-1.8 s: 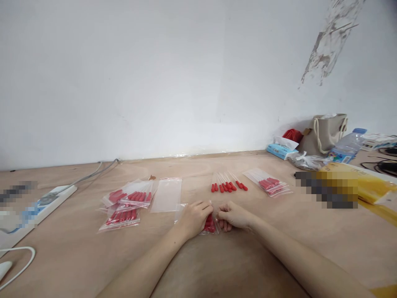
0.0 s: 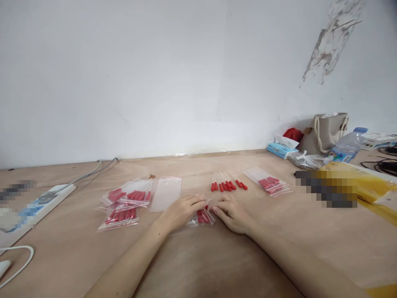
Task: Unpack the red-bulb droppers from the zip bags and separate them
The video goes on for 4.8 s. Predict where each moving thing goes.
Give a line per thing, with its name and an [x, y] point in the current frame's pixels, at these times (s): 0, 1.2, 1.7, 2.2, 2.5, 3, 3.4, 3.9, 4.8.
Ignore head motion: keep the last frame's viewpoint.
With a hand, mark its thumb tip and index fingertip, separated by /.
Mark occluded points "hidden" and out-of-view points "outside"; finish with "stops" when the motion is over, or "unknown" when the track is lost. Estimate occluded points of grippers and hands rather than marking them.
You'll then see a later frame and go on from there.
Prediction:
red-bulb dropper: hidden [210, 209] [241, 172] [235, 178] [236, 176] [237, 182] [238, 183] [238, 183] hidden
red-bulb dropper: hidden hidden hidden hidden hidden hidden hidden [206, 211] [220, 178]
left hand: [201, 209]/[209, 205] [191, 225]/[196, 207] stops
right hand: [215, 210]/[213, 215] [209, 212]/[208, 211] [245, 176]/[243, 172] [237, 182]/[233, 179] [238, 179]/[236, 176] [235, 183]/[238, 181] [213, 213]/[212, 211] [205, 219]/[206, 214] [225, 185]/[218, 181]

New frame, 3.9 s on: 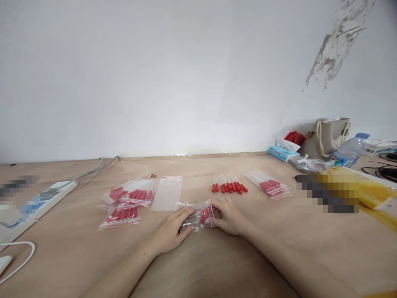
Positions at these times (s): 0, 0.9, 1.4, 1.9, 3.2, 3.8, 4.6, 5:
clear zip bag: [197, 216] [199, 215] [198, 215] [199, 216] [199, 216] [171, 189] [168, 191] [168, 191]
clear zip bag: [266, 183] [266, 183] [266, 183] [266, 183] [266, 183] [263, 182] [207, 218] [199, 226]
red-bulb dropper: [208, 212] [221, 180] [220, 183] hidden hidden hidden hidden hidden
red-bulb dropper: hidden [202, 217] [202, 217] [221, 204] hidden hidden hidden hidden
left hand: [193, 227]/[198, 209] [193, 226]/[198, 209] [193, 226]/[199, 209] [192, 228]/[200, 211] [191, 218]/[194, 213] [170, 198]/[170, 192] [175, 204]/[179, 192] [204, 240]/[210, 217]
right hand: [206, 220]/[207, 215] [227, 186]/[219, 182] [217, 207]/[218, 208] [227, 199]/[227, 201] [218, 216]/[212, 211] [263, 184]/[265, 186] [216, 201]/[215, 208] [217, 223]/[211, 211]

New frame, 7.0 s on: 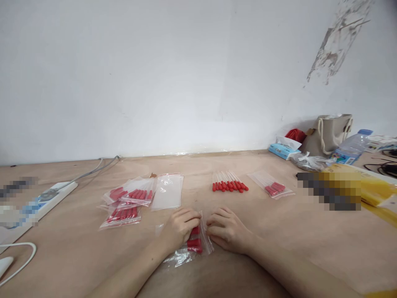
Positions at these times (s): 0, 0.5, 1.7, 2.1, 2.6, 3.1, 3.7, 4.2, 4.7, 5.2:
clear zip bag: [187, 243] [186, 246] [187, 245] [191, 244] [191, 245] [195, 236] [199, 225] stops
red-bulb dropper: hidden hidden hidden hidden hidden hidden hidden [205, 216] [220, 203] [216, 174]
left hand: [198, 222]/[203, 226] [201, 226]/[207, 227] [200, 225]/[204, 230] [199, 225]/[204, 230] [198, 227]/[202, 233] [198, 227]/[204, 214] [201, 232]/[206, 210] [201, 234]/[206, 211] [202, 234]/[204, 211] [200, 232]/[204, 215]
right hand: [210, 231]/[208, 234] [209, 232]/[210, 235] [207, 235]/[209, 238] [208, 233]/[209, 237] [207, 230]/[209, 233] [218, 224]/[215, 226] [212, 217]/[208, 219] [207, 221]/[208, 218] [227, 200]/[225, 196] [219, 178]/[216, 175]

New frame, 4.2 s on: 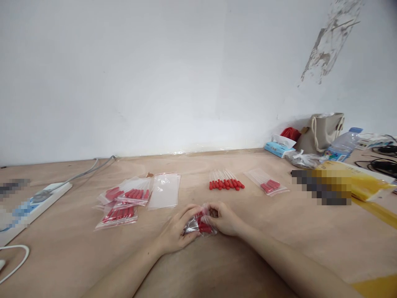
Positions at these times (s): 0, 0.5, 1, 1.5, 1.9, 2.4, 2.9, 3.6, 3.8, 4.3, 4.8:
red-bulb dropper: [202, 214] [216, 201] [212, 173] [204, 181] stops
red-bulb dropper: hidden hidden hidden hidden hidden hidden hidden hidden [203, 218] [223, 206] [215, 173]
right hand: [204, 219]/[204, 217] [223, 198]/[222, 194] [215, 177]/[212, 174] [206, 188]/[204, 188] [207, 189]/[206, 189] [210, 187]/[206, 188] [209, 219]/[205, 218] [213, 218]/[207, 218] [212, 224]/[205, 218] [233, 203]/[227, 205] [222, 177]/[219, 178]

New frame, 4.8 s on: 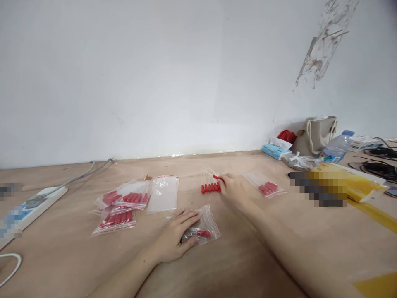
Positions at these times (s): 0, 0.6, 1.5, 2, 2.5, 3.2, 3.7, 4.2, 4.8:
clear zip bag: [199, 227] [199, 227] [198, 226] [198, 226] [199, 226] [193, 232] [188, 233] [161, 192] [164, 191]
clear zip bag: [265, 185] [265, 185] [265, 185] [265, 185] [265, 185] [265, 185] [261, 181] [265, 171] [193, 234]
red-bulb dropper: [214, 175] [208, 181] hidden hidden hidden hidden hidden hidden hidden
red-bulb dropper: [200, 233] [200, 233] [200, 233] [208, 219] [233, 179] [229, 182] hidden hidden hidden
right hand: [221, 179]/[218, 181] [209, 184]/[210, 184] [210, 231]/[208, 230] [215, 218]/[215, 220] [241, 179]/[240, 178] [229, 183]/[227, 184] [261, 187]/[263, 188] [271, 177]/[270, 178] [208, 236]/[205, 235]

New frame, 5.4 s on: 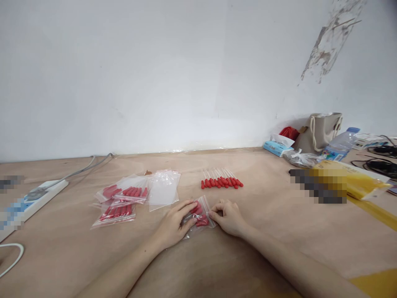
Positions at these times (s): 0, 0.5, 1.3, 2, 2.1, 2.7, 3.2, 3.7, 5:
red-bulb dropper: hidden hidden hidden hidden hidden hidden [195, 208] [204, 201] [197, 181]
left hand: [196, 218]/[200, 204] [200, 208]/[208, 206] [200, 207]/[204, 210] [201, 212]/[201, 214] [199, 211]/[200, 213] [196, 208]/[203, 207] [191, 225]/[195, 203] stops
right hand: [210, 212]/[211, 219] [202, 211]/[208, 216] [203, 205]/[209, 214] [207, 208]/[209, 215] [209, 206]/[210, 213] [205, 211]/[201, 210] [203, 209]/[200, 210] [205, 203]/[207, 202] [203, 184]/[202, 185]

